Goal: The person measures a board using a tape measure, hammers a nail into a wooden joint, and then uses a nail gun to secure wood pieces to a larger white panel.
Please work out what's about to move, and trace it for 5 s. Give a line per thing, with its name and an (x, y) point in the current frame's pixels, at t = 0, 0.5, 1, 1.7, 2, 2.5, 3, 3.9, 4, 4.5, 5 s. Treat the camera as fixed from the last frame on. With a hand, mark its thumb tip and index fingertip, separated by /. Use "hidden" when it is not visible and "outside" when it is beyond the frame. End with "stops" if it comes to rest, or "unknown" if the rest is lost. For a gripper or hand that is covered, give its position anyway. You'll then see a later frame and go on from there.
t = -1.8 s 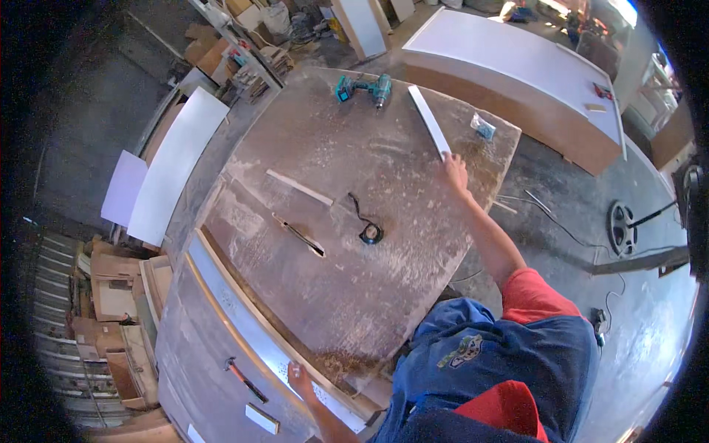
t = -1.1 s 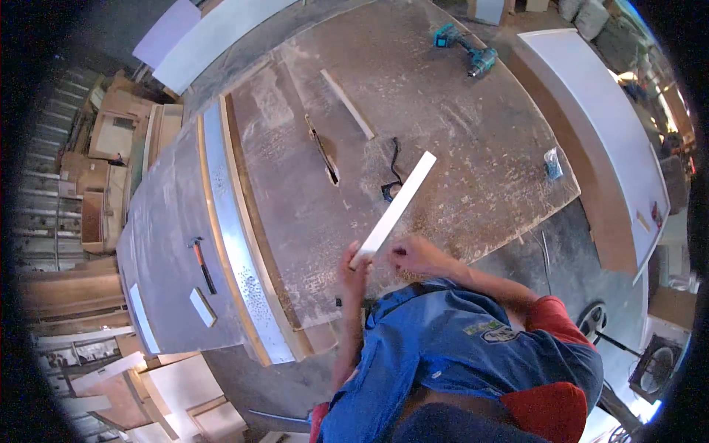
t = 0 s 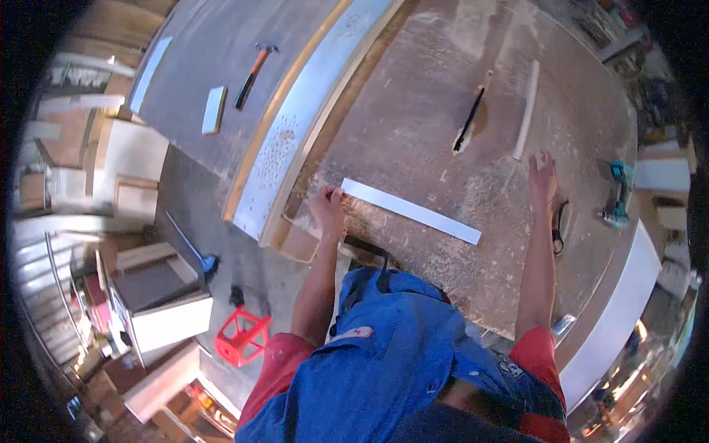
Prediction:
white wooden strip: (411, 210) (411, 210) (411, 210) (417, 207) (396, 181) (387, 161) (378, 166) stops
thin wooden stick: (527, 110) (549, 126) outside hidden hidden hidden hidden hidden hidden hidden hidden
left hand: (338, 191)/(337, 192) (342, 191)/(341, 189) (327, 184)/(326, 183) (387, 208)/(386, 179) (379, 184)/(377, 158) (375, 168)/(372, 141) (285, 262)/(287, 250) (192, 221)/(195, 218) (176, 213)/(178, 211) (143, 152)/(143, 149) (142, 105)/(141, 100)
right hand: (531, 157)/(544, 154) (553, 167)/(551, 167) (519, 416)/(518, 426) (433, 305)/(433, 302) (462, 317)/(454, 318) (454, 303)/(452, 303) (413, 251)/(414, 255) (245, 186)/(254, 186) (219, 173)/(228, 172) (147, 124)/(154, 122) (153, 111)/(161, 106)

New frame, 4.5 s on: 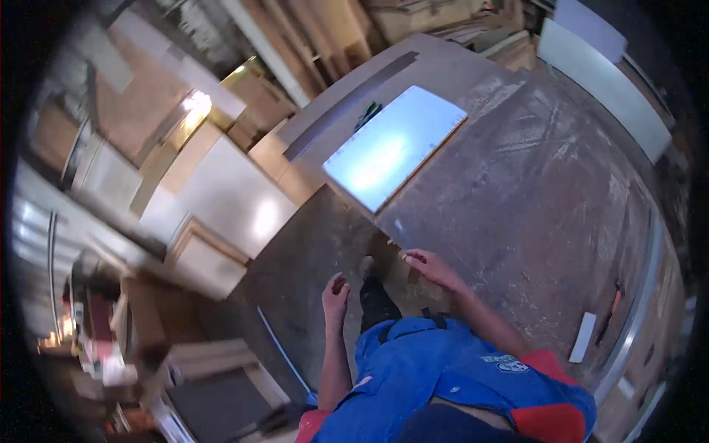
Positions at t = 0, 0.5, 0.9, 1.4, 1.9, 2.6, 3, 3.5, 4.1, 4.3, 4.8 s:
white board with notched edges: (394, 147) (395, 141) (402, 145) (402, 168) (469, 248) (567, 433) outside outside (598, 437) (602, 427) (603, 415)
left hand: (348, 285)/(341, 274) (343, 176)/(335, 160) (341, 176)/(343, 168) (362, 181)/(362, 186) (426, 248)/(427, 260) (536, 429)/outside outside outside (608, 412)/(607, 399) (618, 390)/(622, 383) (619, 378)/(621, 374)
right hand: (410, 258)/(409, 252) (389, 217)/(399, 214) (401, 212)/(403, 221) (408, 220)/(419, 225) (417, 376)/(434, 360) outside (373, 442)/(371, 439) outside outside outside/(588, 442) (585, 438)/(583, 435)

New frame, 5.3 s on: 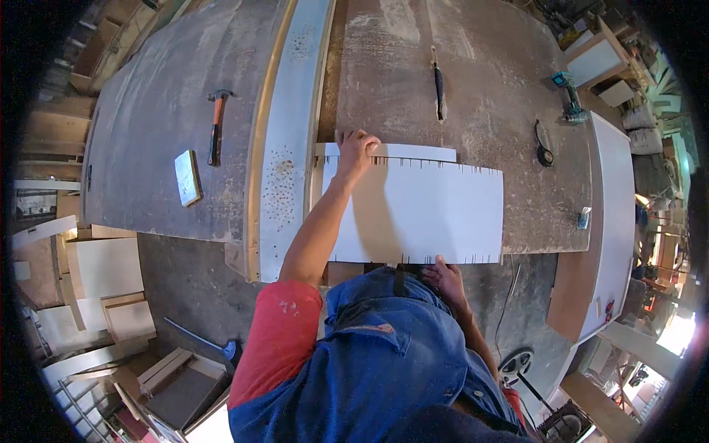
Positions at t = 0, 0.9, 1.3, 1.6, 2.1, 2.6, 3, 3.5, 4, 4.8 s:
white wooden strip: (388, 151) (394, 151) (399, 156) (391, 156) (377, 155) (389, 157) (397, 152) (392, 149) (393, 122) (392, 99)
white board with notched edges: (413, 210) (442, 214) (459, 212) (452, 213) (436, 214) (451, 205) (448, 205) (416, 205) (410, 161) (402, 126)
left hand: (375, 146)/(377, 145) (352, 143)/(348, 142) (361, 147)/(355, 144) (356, 146)/(349, 145) (345, 149)/(342, 149) (353, 153)/(350, 150) (369, 149)/(367, 140) (384, 145)/(384, 143) (386, 119)/(386, 118) (387, 95)/(386, 95)
right hand: (438, 257)/(432, 257) (553, 266)/(540, 260) (560, 245)/(553, 235) (573, 250)/(567, 237) (566, 245)/(559, 234) (553, 246)/(542, 237) (534, 243)/(546, 240) (383, 265)/(383, 240) (389, 235)/(383, 216) (391, 206)/(387, 191)

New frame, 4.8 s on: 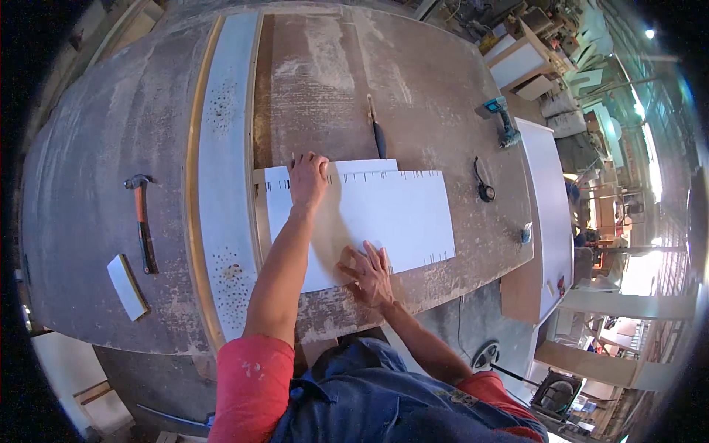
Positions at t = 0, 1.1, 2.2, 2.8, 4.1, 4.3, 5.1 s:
white wooden strip: (332, 168) (331, 190) (334, 309) (473, 286) (544, 320) (554, 317) (547, 320)
white board with notched edges: (363, 226) (400, 259) (492, 306) (492, 306) hidden hidden hidden
left hand: (324, 162)/(324, 161) (320, 194)/(321, 184) (342, 331)/(329, 320) (464, 306)/(456, 299) (547, 291)/(544, 286) (558, 288)/(556, 287) (550, 295)/(545, 291)
right hand: (348, 283)/(341, 269) (346, 308)/(339, 289) (492, 258)/(483, 245) (503, 300)/(497, 291) (543, 348)/(541, 347) (550, 342)/(552, 344) (546, 324)/(547, 321)

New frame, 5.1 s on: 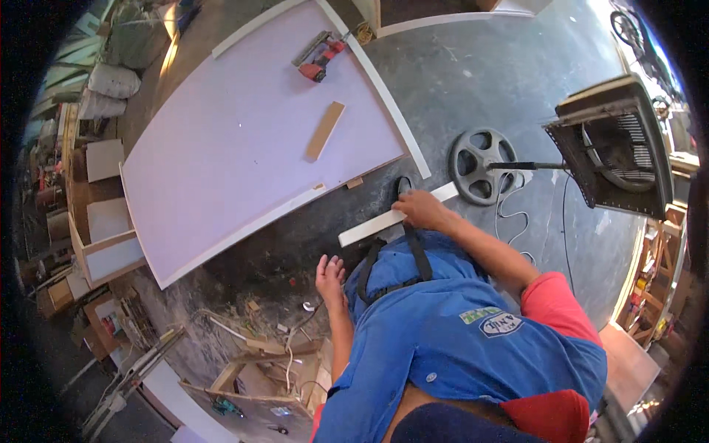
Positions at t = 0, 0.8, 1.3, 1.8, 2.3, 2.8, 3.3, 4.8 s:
white wooden strip: (397, 216) (364, 171) (367, 171) (368, 171) (370, 167) (370, 176) (378, 165) (373, 160)
short brown wooden block: (325, 131) (325, 131) (325, 131) (325, 131) (325, 131) (325, 131) (353, 132) (394, 164)
left hand: (330, 262)/(327, 255) (331, 197)/(321, 180) (327, 198)/(324, 184) (328, 197)/(324, 183) (366, 167)/(361, 151) (364, 176)/(358, 163) (366, 167)/(357, 150) (386, 153)/(387, 149)
right hand: (407, 219)/(399, 211) (379, 171)/(370, 160) (385, 168)/(374, 160) (387, 167)/(373, 161) (386, 166)/(373, 159) (322, 139)/(310, 129) (347, 146)/(362, 129) (398, 161)/(407, 166)

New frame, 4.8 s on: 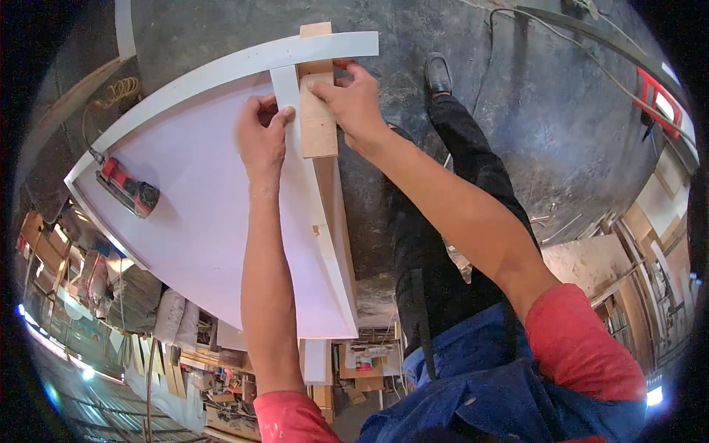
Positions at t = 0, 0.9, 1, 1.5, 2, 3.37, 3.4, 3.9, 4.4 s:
white wooden strip: (295, 138) (295, 108) (297, 107) (319, 166) (318, 158) (308, 141) (309, 140) (308, 136) (307, 142)
short brown wooden block: (317, 91) (380, 127) (404, 144) (223, 113) (223, 150) stops
red nail gun: (127, 187) (127, 187) (127, 187) (127, 187) (127, 187) (271, 68) (271, 65) (272, 71) (270, 61)
left hand: (288, 108)/(280, 101) (296, 111)/(232, 117) (296, 111)/(231, 132) (313, 98)/(256, 125) (305, 97)/(253, 126) (303, 110)/(233, 124) (303, 109)/(233, 123) (300, 92)/(231, 120) (300, 114)/(232, 128)
right hand: (313, 87)/(331, 63) (371, 124)/(376, 99) (400, 146)/(398, 113) (220, 114)/(190, 108) (164, 173)/(148, 184) (301, 53)/(280, 56) (301, 52)/(281, 54) (302, 59)/(278, 62) (300, 48)/(277, 49)

